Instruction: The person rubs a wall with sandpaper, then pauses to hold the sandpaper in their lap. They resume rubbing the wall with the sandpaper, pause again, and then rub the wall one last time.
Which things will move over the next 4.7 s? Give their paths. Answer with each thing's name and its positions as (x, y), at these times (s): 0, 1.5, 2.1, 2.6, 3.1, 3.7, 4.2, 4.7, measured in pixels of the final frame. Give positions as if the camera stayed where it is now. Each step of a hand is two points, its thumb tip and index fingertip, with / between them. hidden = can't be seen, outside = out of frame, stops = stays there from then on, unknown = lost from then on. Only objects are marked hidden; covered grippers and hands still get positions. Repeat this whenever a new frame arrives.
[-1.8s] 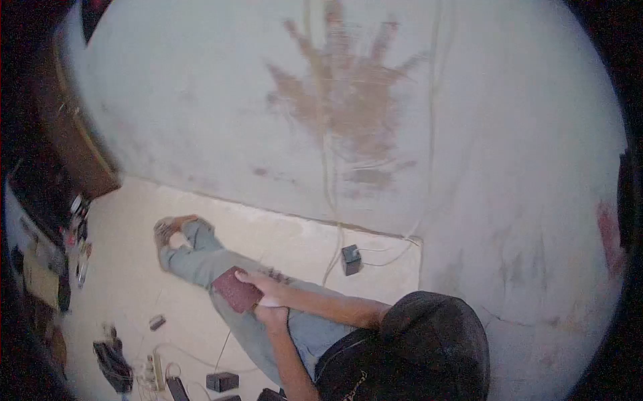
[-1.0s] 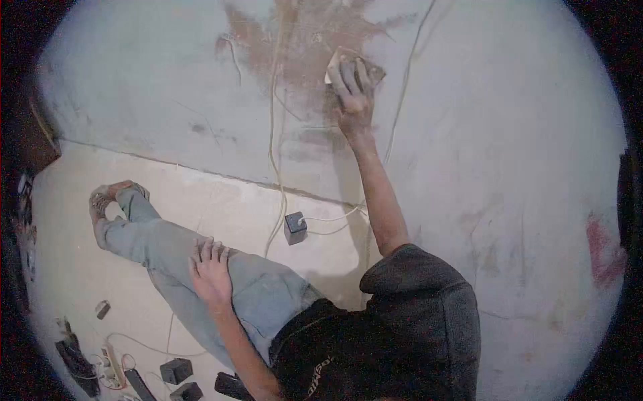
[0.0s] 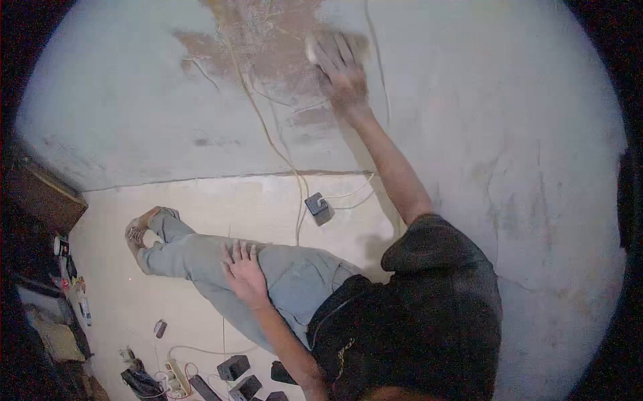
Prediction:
reddish-brown sandpaper: (336, 47) hidden outside (340, 17) (344, 72) (351, 73) (344, 22) (334, 3)
right hand: (320, 65)/(317, 44) (305, 24)/(300, 8) (299, 11)/outside (320, 37)/(320, 21) (323, 78)/(324, 59) (329, 83)/(332, 64) (324, 38)/(322, 18) (318, 29)/(316, 11)

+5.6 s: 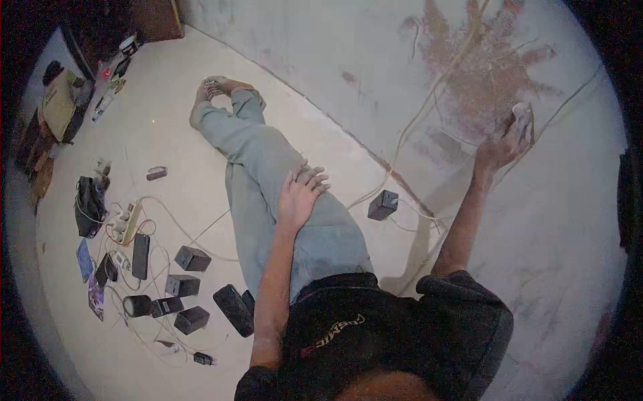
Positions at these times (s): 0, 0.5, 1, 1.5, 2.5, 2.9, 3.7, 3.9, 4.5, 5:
reddish-brown sandpaper: (518, 122) (509, 135) (508, 135) (509, 135) (523, 119) (509, 139) (528, 123) (549, 100) (542, 93) (551, 99)
left hand: (292, 169)/(309, 160) (302, 168)/(316, 157) (263, 226)/outside (403, 157)/outside unknown
right hand: (504, 115)/(515, 107) (491, 135)/(506, 124) (492, 133)/(504, 122) (491, 132)/(505, 122) (506, 117)/(520, 107) (494, 138)/(508, 127) (512, 121)/(527, 111) (525, 101)/(539, 92) (519, 98)/(532, 88) (524, 96)/(541, 92)

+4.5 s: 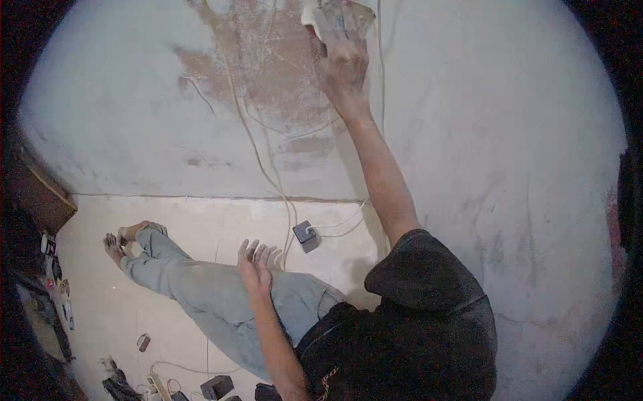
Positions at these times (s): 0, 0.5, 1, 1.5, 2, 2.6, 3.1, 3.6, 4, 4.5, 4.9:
reddish-brown sandpaper: (337, 15) (346, 12) (335, 74) (340, 110) (336, 43) (334, 19) (325, 12) (336, 42) (345, 90) (339, 54) (342, 27)
right hand: (317, 46)/(321, 22) (316, 41)/(328, 17) (314, 89)/(321, 66) (323, 113)/(327, 93) (320, 71)/(320, 44) (313, 52)/(318, 31) (307, 43)/(313, 16) (315, 61)/(322, 36) (327, 101)/(331, 76) (320, 80)/(323, 55) (323, 65)/(326, 42)

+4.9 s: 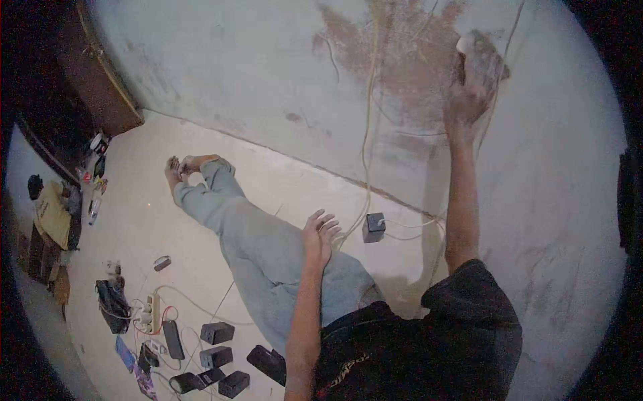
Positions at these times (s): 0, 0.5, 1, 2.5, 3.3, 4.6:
reddish-brown sandpaper: (481, 56) (469, 88) (470, 79) (271, 207) (275, 214) (279, 213)
right hand: (457, 81)/(464, 63) (450, 96)/(459, 77) (449, 95)/(457, 75) (271, 207)/(275, 210) (276, 202)/(277, 214) (280, 201)/(274, 207)

